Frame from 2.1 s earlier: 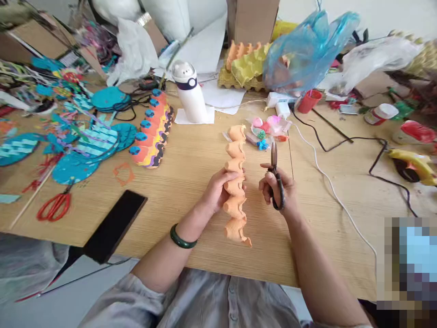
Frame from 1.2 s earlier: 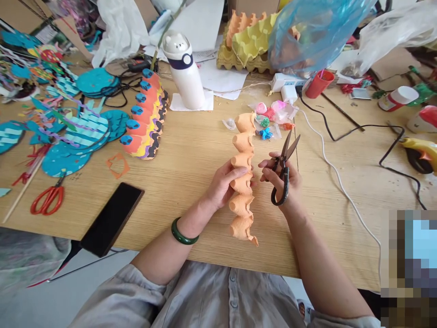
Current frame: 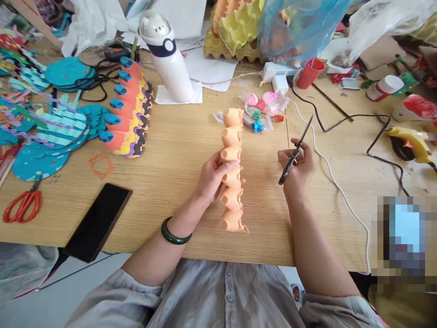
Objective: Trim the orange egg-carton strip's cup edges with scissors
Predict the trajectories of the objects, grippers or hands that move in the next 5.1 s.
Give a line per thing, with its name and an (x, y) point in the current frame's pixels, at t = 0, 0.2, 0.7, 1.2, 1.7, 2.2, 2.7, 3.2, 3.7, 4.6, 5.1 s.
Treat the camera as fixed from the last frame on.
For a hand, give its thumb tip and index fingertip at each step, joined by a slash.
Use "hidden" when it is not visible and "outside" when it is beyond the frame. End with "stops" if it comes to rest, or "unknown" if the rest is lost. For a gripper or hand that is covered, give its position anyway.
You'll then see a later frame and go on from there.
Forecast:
orange egg-carton strip: (232, 168) (226, 163) (237, 169) (250, 171) (241, 174) (244, 180) (223, 163) (223, 156) (233, 152) (200, 144) (202, 144)
black-handled scissors: (294, 153) (286, 150) (280, 156) (274, 157) (272, 158) (285, 154) (259, 167) (261, 167) (269, 164) (271, 166) (262, 173)
left hand: (240, 161)/(236, 156) (233, 156)/(229, 152) (236, 160)/(239, 153) (243, 170)/(238, 143) (240, 158)/(240, 145) (242, 162)/(244, 153) (212, 142)/(223, 148) (209, 141)/(215, 140) (242, 161)/(244, 163) (213, 142)/(215, 142) (215, 142)/(218, 142)
right hand: (277, 153)/(289, 141) (277, 153)/(284, 140) (265, 153)/(268, 144) (262, 155)/(262, 146) (260, 158)/(260, 146) (278, 148)/(277, 142) (250, 163)/(244, 160) (243, 174)/(244, 160) (251, 170)/(250, 156) (263, 165)/(255, 164) (251, 178)/(248, 175)

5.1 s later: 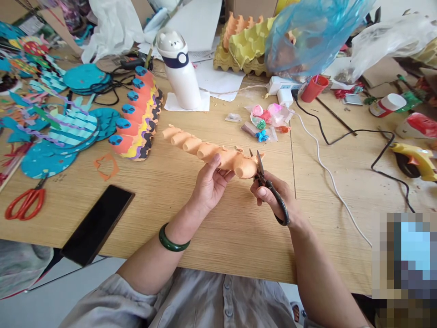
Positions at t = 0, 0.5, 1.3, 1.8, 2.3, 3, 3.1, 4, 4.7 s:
orange egg-carton strip: (208, 151) (209, 152) (206, 148) (208, 147) (208, 146) (211, 148) (211, 148) (208, 146) (197, 137)
right hand: (255, 188)/(252, 185) (257, 182)/(248, 182) (247, 195)/(250, 171) (245, 193)/(249, 179) (242, 194)/(249, 176) (242, 194)/(248, 177) (242, 194)/(248, 176) (245, 185)/(254, 173) (244, 190)/(254, 172)

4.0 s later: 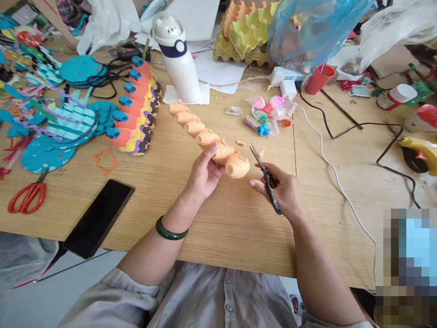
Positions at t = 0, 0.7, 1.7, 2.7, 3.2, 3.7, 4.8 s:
orange egg-carton strip: (208, 139) (196, 129) (196, 134) (191, 133) (192, 133) (191, 134) (194, 129)
black-handled scissors: (267, 178) (262, 179) (252, 182) stops
left hand: (216, 142)/(219, 142) (220, 147)/(220, 141) (211, 147)/(211, 145) (211, 147)/(212, 145) (210, 147)/(212, 147) (211, 148)/(209, 147) (220, 156)/(218, 143)
right hand: (246, 180)/(255, 167) (244, 184)/(255, 167) (238, 184)/(247, 171) (238, 184)/(248, 167) (241, 181)/(247, 170) (241, 180)/(248, 175) (236, 186)/(245, 176)

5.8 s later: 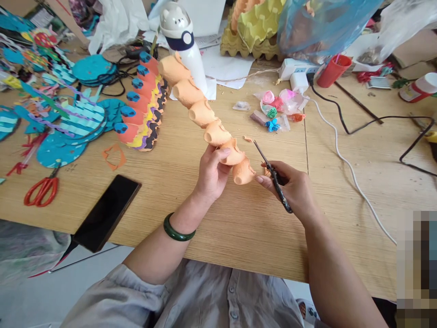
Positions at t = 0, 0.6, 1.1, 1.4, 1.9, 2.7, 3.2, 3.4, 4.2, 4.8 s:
orange egg-carton strip: (208, 122) (219, 115) (230, 122) (234, 130) (230, 126) (223, 119) (219, 113) (217, 110) (209, 108) (216, 131)
black-handled scissors: (274, 176) (271, 189) (269, 193) (267, 195) (261, 190) (266, 178) (268, 189) (264, 192) (260, 191) (256, 185)
left hand: (229, 148)/(227, 139) (232, 145)/(228, 137) (236, 148)/(235, 141) (238, 151)/(237, 146) unknown
right hand: (254, 177)/(261, 169) (251, 193)/(256, 195) (251, 194)/(260, 202) (250, 196)/(256, 202) (248, 194)/(250, 189) (254, 178)/(261, 173) (249, 194)/(252, 196) (244, 196)/(249, 200) (238, 192)/(260, 205) (244, 185)/(251, 186)

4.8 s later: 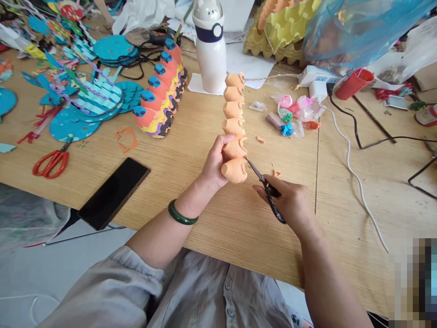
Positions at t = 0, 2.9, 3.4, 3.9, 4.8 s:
orange egg-carton strip: (234, 128) (284, 171) (285, 178) stops
black-handled scissors: (266, 187) (295, 211) (298, 215) (302, 219) (300, 216)
left hand: (231, 131)/(237, 138) (265, 182)/(276, 186) (267, 187)/(273, 195) (266, 186)/(280, 193) (267, 185)/(280, 193)
right hand: (255, 185)/(260, 187) (297, 208)/(294, 210) unknown

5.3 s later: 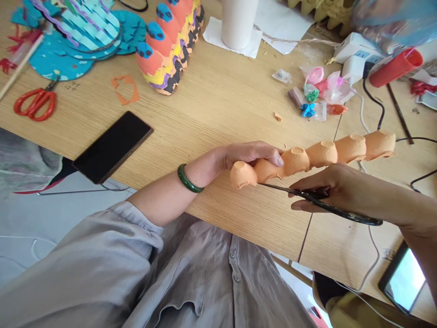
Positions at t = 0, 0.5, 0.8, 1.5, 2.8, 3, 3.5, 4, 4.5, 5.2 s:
orange egg-carton strip: (310, 157) (303, 148) (293, 124) (290, 90) (276, 85) (277, 86) (272, 92) (266, 94) (255, 105) (255, 94)
black-handled scissors: (311, 198) (303, 195) (300, 191) (298, 196) (286, 188) (284, 189) (299, 177) (282, 186) (272, 181) (274, 179)
left hand: (286, 163)/(298, 173) (283, 157)/(283, 158) (281, 138)/(282, 142) (282, 127)/(279, 121) (279, 123)/(272, 116) (279, 124)/(272, 117) (283, 118)/(275, 117) (275, 109)/(269, 119) (257, 111)/(257, 121) (261, 109)/(259, 115)
right hand: (288, 199)/(304, 205) (286, 194)/(297, 193) (284, 189)/(297, 193) (275, 184)/(278, 202) (268, 173)/(268, 190) (268, 170)/(267, 187) (291, 164)/(282, 173) (271, 186)/(279, 174) (266, 177)/(271, 169) (265, 175)/(273, 170)

